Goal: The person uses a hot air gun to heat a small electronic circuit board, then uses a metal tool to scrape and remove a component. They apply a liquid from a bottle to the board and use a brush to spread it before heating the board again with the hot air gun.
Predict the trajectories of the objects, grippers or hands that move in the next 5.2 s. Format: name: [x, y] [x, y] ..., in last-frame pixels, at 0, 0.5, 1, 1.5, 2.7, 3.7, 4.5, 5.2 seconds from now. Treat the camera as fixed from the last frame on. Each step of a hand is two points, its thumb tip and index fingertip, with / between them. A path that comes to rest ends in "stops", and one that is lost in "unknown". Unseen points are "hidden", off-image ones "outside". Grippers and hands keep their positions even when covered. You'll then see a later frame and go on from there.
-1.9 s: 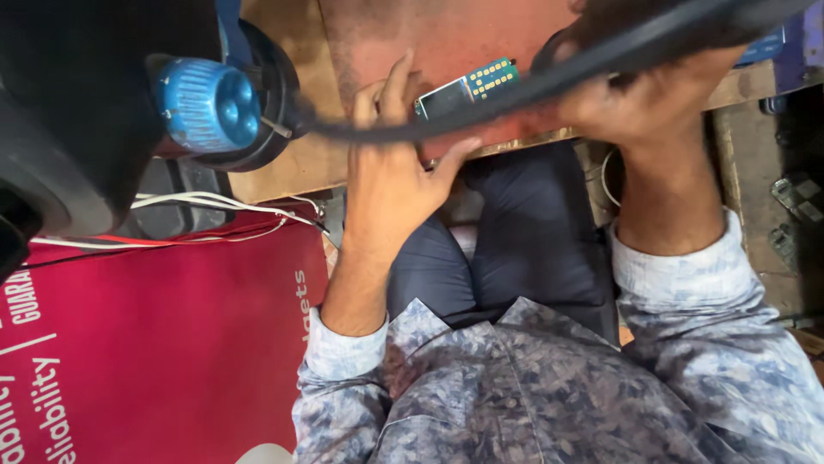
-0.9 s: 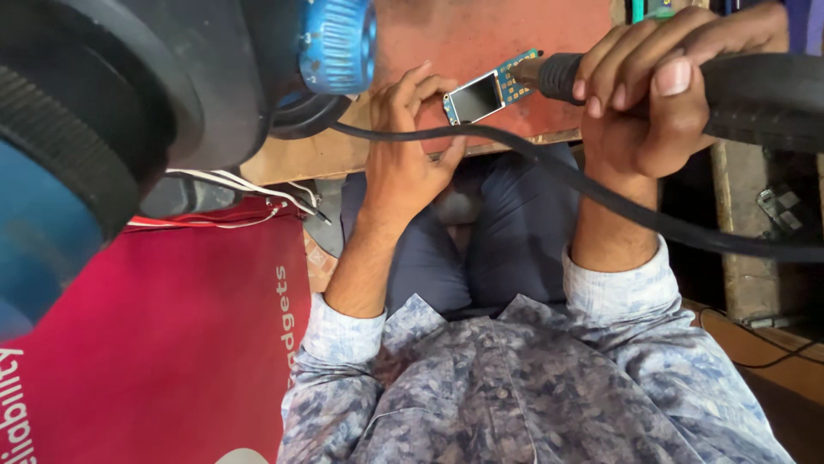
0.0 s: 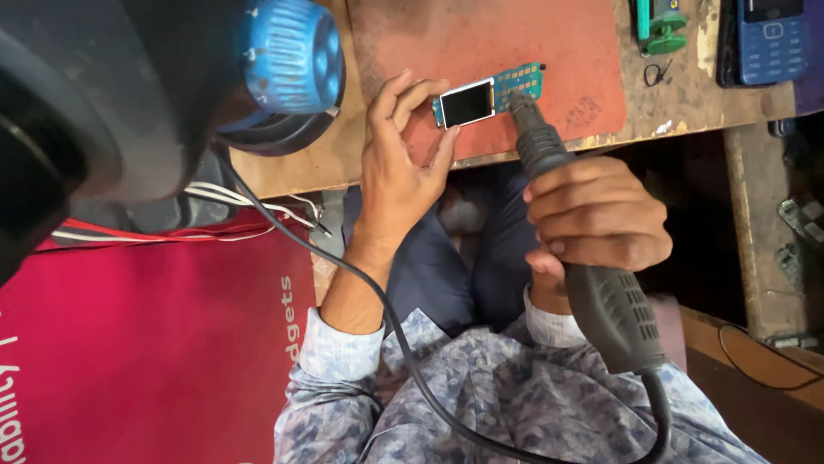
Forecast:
black hot air gun: [586, 232] [598, 220] [596, 227] [608, 230] [616, 238] [605, 232] [601, 241] [605, 244]
right hand: [523, 269]/[562, 242] [552, 249]/[578, 231] [555, 249]/[580, 236] [578, 258]/[595, 239] [596, 270]/[614, 252] [583, 265]/[603, 255] [576, 272]/[593, 259] [574, 275]/[590, 264]

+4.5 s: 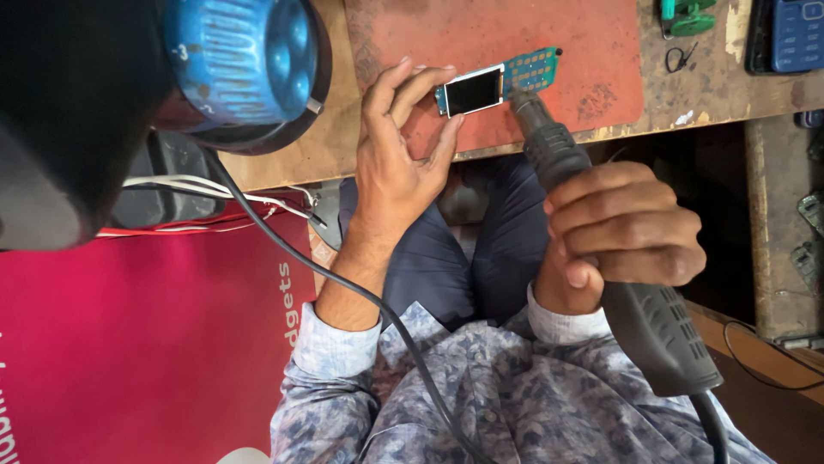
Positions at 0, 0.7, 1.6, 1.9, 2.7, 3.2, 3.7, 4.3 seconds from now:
black hot air gun: [608, 242] [611, 246] [603, 235] [612, 231] [595, 231] [598, 228] [611, 224] [598, 239]
right hand: [579, 277]/[598, 260] [577, 280]/[595, 265] [570, 280]/[591, 259] [576, 277]/[597, 256] [557, 276]/[581, 252] [563, 274]/[586, 250] [582, 268]/[602, 246] [564, 283]/[585, 262]

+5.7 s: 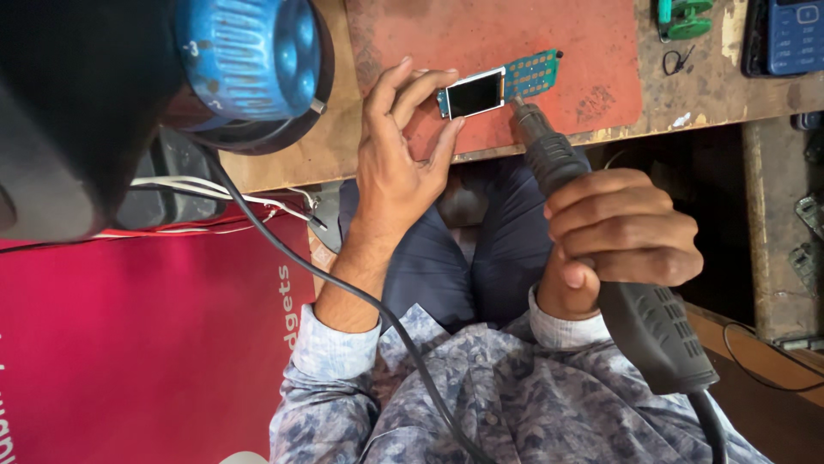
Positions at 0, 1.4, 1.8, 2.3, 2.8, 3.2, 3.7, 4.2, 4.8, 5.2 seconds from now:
black hot air gun: [608, 247] [603, 236] [603, 236] [608, 228] [636, 223] [603, 239] [611, 239] [608, 240] [599, 245] [606, 245]
right hand: [575, 279]/[596, 263] [573, 278]/[590, 257] [574, 278]/[595, 256] [583, 271]/[597, 252] [608, 240]/[623, 236] [575, 279]/[595, 259] [580, 275]/[601, 260] [575, 280]/[602, 260] [557, 288]/[582, 265] [575, 281]/[597, 265]

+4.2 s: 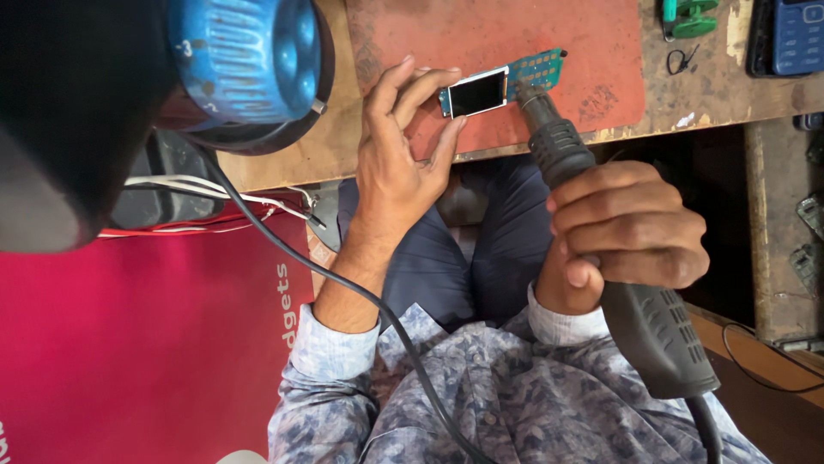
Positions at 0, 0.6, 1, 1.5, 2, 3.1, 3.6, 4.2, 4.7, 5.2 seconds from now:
black hot air gun: [612, 240] [602, 245] [610, 245] [631, 234] [634, 232] [648, 225] [623, 240] [628, 240] [710, 276] [710, 278]
left hand: [459, 119]/[405, 65] [459, 116]/[405, 62] [459, 117]/[404, 64] [461, 119]/[408, 63] [460, 120]/[407, 64] [460, 119]/[408, 66] [458, 119]/[405, 65] [457, 119]/[405, 64] [529, 166]/[517, 83] [542, 178]/[531, 84]
right hand: [578, 281]/[605, 260] [560, 288]/[585, 264] [578, 281]/[600, 265] [600, 267]/[617, 250] [599, 259]/[614, 245] [618, 247]/[642, 234] [593, 274]/[612, 259] [573, 273]/[615, 257] [694, 304]/[711, 300] [712, 310]/[716, 291]

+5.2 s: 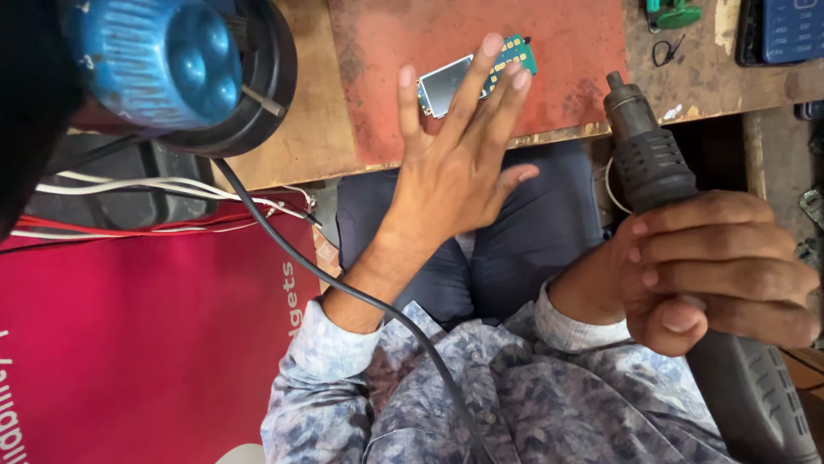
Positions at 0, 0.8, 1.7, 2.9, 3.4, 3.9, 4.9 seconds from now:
phone circuit board with screen: [476, 77] [476, 77] [491, 68] [488, 65] [471, 40] [458, 36] [468, 67]
left hand: [536, 171]/[517, 75] [531, 177]/[481, 91] [454, 114]/[433, 47] [438, 108]/[435, 103] [424, 87]/[419, 55] [412, 74]/[408, 43] [388, 99]/[403, 83]
right hand: [708, 303]/[716, 284] [699, 309]/[691, 301] [697, 294]/[712, 287] [716, 264]/[716, 264] [685, 276]/[692, 281] [696, 267]/[699, 261] [667, 284]/[683, 275]

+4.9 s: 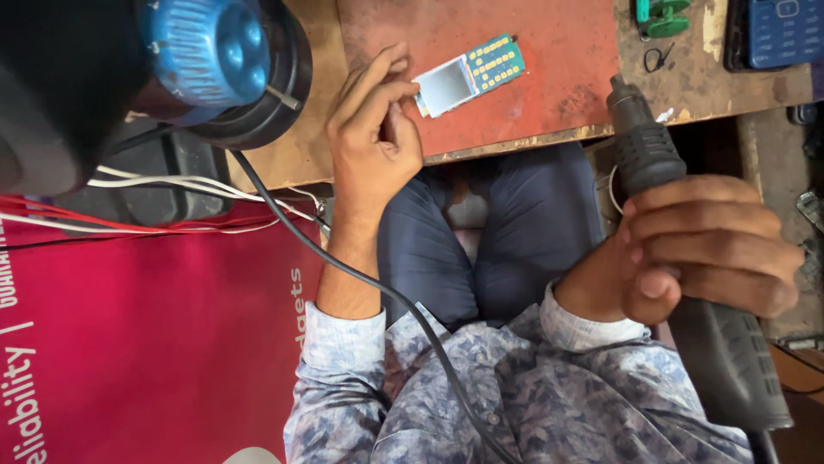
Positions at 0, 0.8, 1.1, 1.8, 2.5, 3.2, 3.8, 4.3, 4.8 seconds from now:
black hot air gun: [689, 254] [696, 187] [534, 185] hidden hidden hidden hidden hidden hidden
phone circuit board with screen: [469, 76] [485, 125] [485, 125] [485, 125] [485, 125] [491, 84] [469, 90] [470, 81] [464, 86]
green brush: [642, 9] [642, 9] [642, 9] [642, 9] [642, 9] [642, 9] [642, 9] [589, 41] [545, 68]
left hand: [394, 106]/[407, 91] [434, 434]/[369, 261] [495, 360]/[398, 200] outside outside [227, 288]/[152, 287] [441, 133]/[393, 57] [447, 132]/[391, 57] [447, 130]/[391, 64]
right hand: [660, 271]/[677, 266] [547, 183]/[608, 195] [447, 257]/[463, 254] [614, 234]/outside [581, 218]/[742, 143] [536, 102]/[532, 24] outside unknown

